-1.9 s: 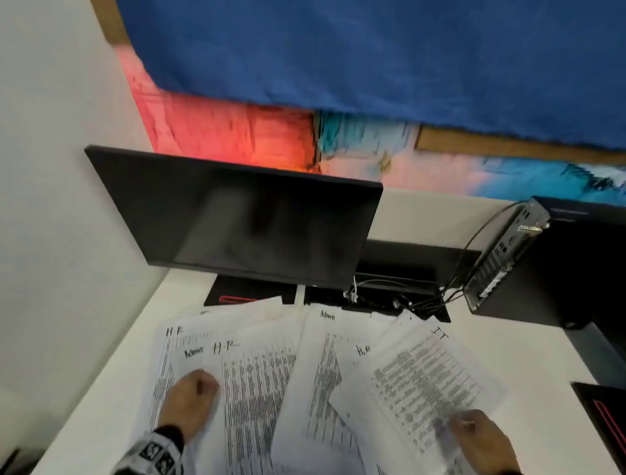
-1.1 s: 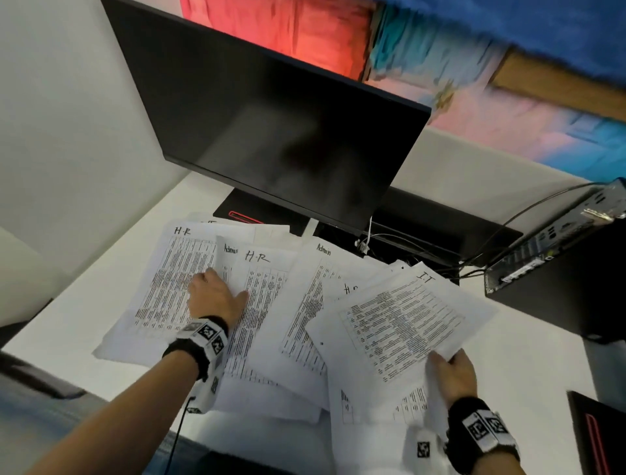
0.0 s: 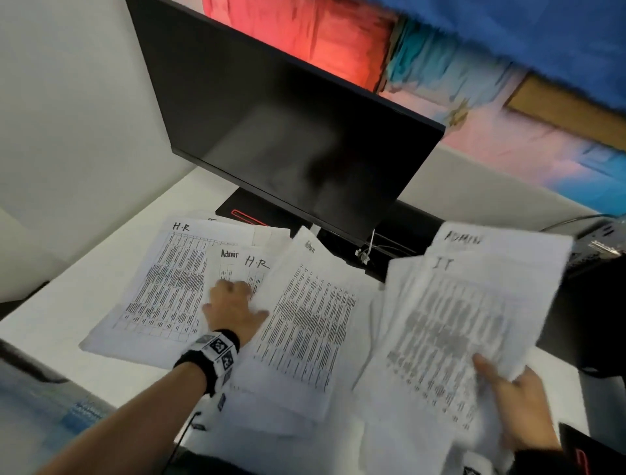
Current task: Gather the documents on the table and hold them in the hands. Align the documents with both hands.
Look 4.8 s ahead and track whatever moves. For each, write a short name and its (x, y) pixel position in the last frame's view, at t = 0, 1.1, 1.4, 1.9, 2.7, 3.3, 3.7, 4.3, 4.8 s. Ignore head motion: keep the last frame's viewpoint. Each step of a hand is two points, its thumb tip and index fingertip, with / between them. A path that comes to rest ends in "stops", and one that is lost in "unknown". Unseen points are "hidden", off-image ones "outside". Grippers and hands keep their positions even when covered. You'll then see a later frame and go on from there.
stack of printed paper documents: (328, 328) (312, 335) (324, 336) (296, 317) (325, 337) (406, 271) (329, 278) (340, 274) (342, 272)
left hand: (268, 308)/(244, 290) (223, 283)/(173, 275) (257, 311)/(242, 295) (202, 227)/(199, 208) (297, 334)/(278, 310) (334, 264)/(333, 224) (302, 246)/(287, 204) (316, 251)/(293, 205) (333, 239)/(330, 209)
right hand: (479, 358)/(475, 352) (364, 366)/(370, 363) (362, 355)/(375, 358) (369, 364)/(374, 359) (359, 346)/(380, 353) (422, 308)/(434, 284) (377, 298)/(398, 274) (404, 284)/(417, 265) (378, 280)/(396, 257)

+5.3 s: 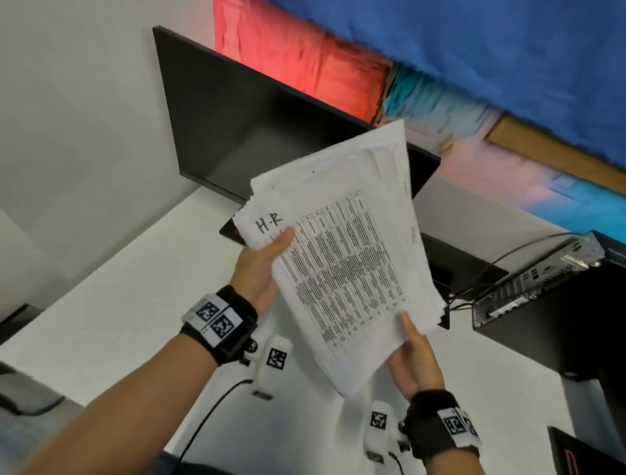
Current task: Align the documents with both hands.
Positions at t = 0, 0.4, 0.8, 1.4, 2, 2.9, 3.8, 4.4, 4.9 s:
stack of printed paper documents: (337, 262) (356, 299) (359, 286) (365, 285) (350, 296) (352, 292) (353, 296) (356, 284) (354, 284)
left hand: (293, 235)/(294, 223) (278, 280)/(278, 259) (298, 271)/(291, 254) (303, 277)/(295, 257) (297, 247)/(291, 248) (297, 222)/(293, 248) (308, 272)/(293, 253) (312, 268)/(302, 253) (312, 276)/(298, 254)
right hand: (400, 314)/(390, 306) (432, 327)/(431, 310) (434, 321)/(446, 295) (412, 332)/(420, 316) (403, 337)/(416, 317) (442, 298)/(421, 297) (474, 319)/(430, 302) (393, 307)/(421, 298) (402, 328)/(410, 307)

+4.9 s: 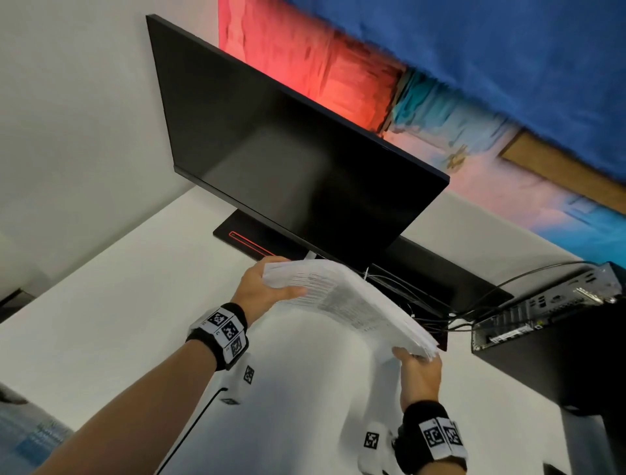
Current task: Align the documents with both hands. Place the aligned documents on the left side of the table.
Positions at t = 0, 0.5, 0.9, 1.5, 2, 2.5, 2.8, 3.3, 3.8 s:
stack of printed paper documents: (347, 302) (352, 308) (350, 318) (347, 315) (354, 307) (350, 302) (348, 290) (310, 279) (206, 285)
left hand: (303, 291)/(290, 266) (303, 288)/(295, 277) (306, 297)/(296, 278) (298, 290)/(287, 276) (306, 283)/(281, 261) (305, 274)/(303, 268) (338, 259)/(315, 254) (261, 255)/(242, 251) (164, 276)/(163, 278)
right hand: (395, 352)/(406, 330) (410, 349)/(411, 335) (401, 356)/(416, 337) (385, 358)/(394, 342) (391, 332)/(408, 327) (405, 326)/(446, 305) (384, 311)/(396, 285) (344, 312)/(339, 300) (279, 321)/(273, 325)

